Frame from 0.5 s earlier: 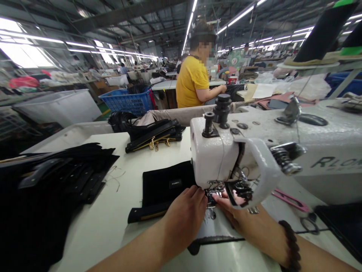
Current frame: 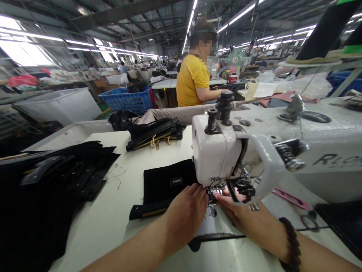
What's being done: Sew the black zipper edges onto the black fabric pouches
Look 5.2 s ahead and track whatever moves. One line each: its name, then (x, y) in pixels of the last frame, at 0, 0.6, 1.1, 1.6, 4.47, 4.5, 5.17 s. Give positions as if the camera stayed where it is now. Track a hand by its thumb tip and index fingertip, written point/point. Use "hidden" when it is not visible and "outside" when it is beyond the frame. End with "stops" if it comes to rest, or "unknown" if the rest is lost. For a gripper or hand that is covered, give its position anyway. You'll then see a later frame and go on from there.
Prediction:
black fabric pouch with zipper edge: (167, 187) (167, 189) (168, 188) (167, 219) hidden hidden hidden
left hand: (206, 205)/(209, 200) (205, 210)/(208, 206) (205, 207)/(210, 203) (201, 267)/(202, 267) outside outside outside
right hand: (223, 192)/(211, 197) (224, 196)/(215, 204) (223, 198)/(215, 201) outside/(219, 252) unknown

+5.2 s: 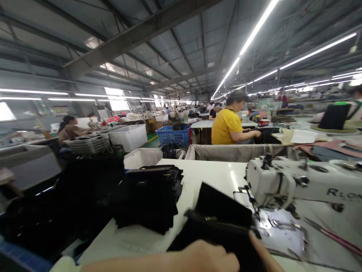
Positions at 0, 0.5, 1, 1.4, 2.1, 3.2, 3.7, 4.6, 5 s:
black fabric pouch with zipper edge: (218, 227) (245, 265) (261, 253) (274, 245) outside (247, 261) (246, 262) (242, 269) (234, 254)
left hand: (232, 268)/outside (219, 270)/(229, 231) (223, 261)/(242, 244) (259, 258)/(253, 232) (262, 247)/(260, 237) (257, 224)/(252, 231) (252, 225)/(247, 230) (250, 230)/(246, 233) (249, 223)/(245, 226)

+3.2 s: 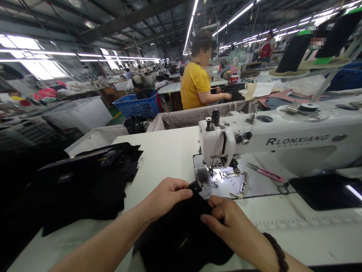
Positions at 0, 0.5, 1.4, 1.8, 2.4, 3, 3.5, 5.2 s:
black fabric pouch with zipper edge: (182, 233) (178, 238) (178, 239) (174, 225) (183, 212) (185, 216) (189, 215) (197, 194)
left hand: (196, 194)/(195, 198) (191, 196)/(190, 198) (191, 199)/(188, 202) (194, 189)/(192, 191) (201, 185)/(204, 187) (204, 184)/(202, 185) (202, 181)/(202, 183) (204, 165)/(209, 163)
right hand: (203, 216)/(224, 233) (207, 223)/(222, 235) (211, 234)/(221, 239) (217, 223)/(205, 224) (220, 210)/(213, 214) (218, 212)/(215, 219) (219, 209)/(216, 217) (224, 193)/(219, 196)

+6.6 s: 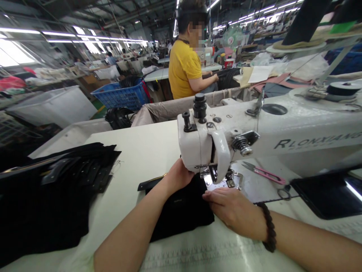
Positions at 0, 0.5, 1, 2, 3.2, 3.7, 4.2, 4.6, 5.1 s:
black fabric pouch with zipper edge: (181, 208) (181, 207) (181, 206) (168, 194) (171, 191) stops
right hand: (211, 205)/(210, 210) (211, 208)/(208, 212) (210, 207)/(207, 212) (213, 220)/(216, 226) (213, 221)/(215, 225) (213, 221)/(205, 210) (212, 220)/(216, 224) (218, 221)/(210, 215) (214, 211)/(206, 205)

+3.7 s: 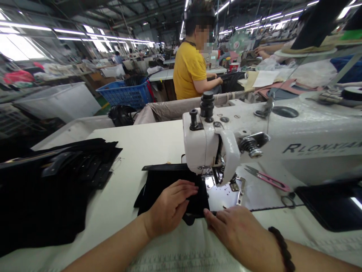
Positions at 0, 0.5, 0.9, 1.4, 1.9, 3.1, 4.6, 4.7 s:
black fabric pouch with zipper edge: (169, 187) (171, 190) (170, 191) (169, 189) (170, 190) (169, 192) (170, 182) (170, 179)
left hand: (187, 200)/(201, 194) (202, 214)/(208, 206) (199, 211)/(207, 203) (194, 204)/(204, 200) (202, 212)/(208, 205) (201, 212)/(209, 206) (200, 203)/(205, 194) (200, 200)/(204, 193)
right hand: (213, 226)/(205, 213) (212, 224)/(216, 229) (218, 226)/(210, 219) (214, 215)/(206, 208) (215, 221)/(214, 227) (212, 205)/(215, 205) (211, 211)/(211, 212) (211, 212)/(210, 210)

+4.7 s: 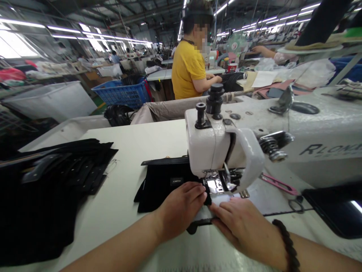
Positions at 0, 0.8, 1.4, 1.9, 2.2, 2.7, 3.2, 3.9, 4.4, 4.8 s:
black fabric pouch with zipper edge: (170, 183) (170, 181) (169, 180) (170, 179) (171, 176) (169, 175) (169, 173) (168, 173) (168, 173) (162, 166)
left hand: (203, 205)/(207, 197) (208, 202)/(209, 197) (205, 200)/(208, 195) (206, 197)/(207, 194) (205, 198)/(205, 196) (205, 195)/(202, 197) (206, 189)/(203, 193) (203, 184)/(204, 184) (201, 184)/(205, 181) (190, 170)/(194, 167)
right hand: (214, 218)/(214, 216) (214, 218)/(211, 210) (215, 218)/(211, 209) (215, 218)/(211, 208) (215, 219)/(210, 210) (215, 219)/(206, 205) (215, 217)/(206, 197) (214, 217)/(205, 192) stops

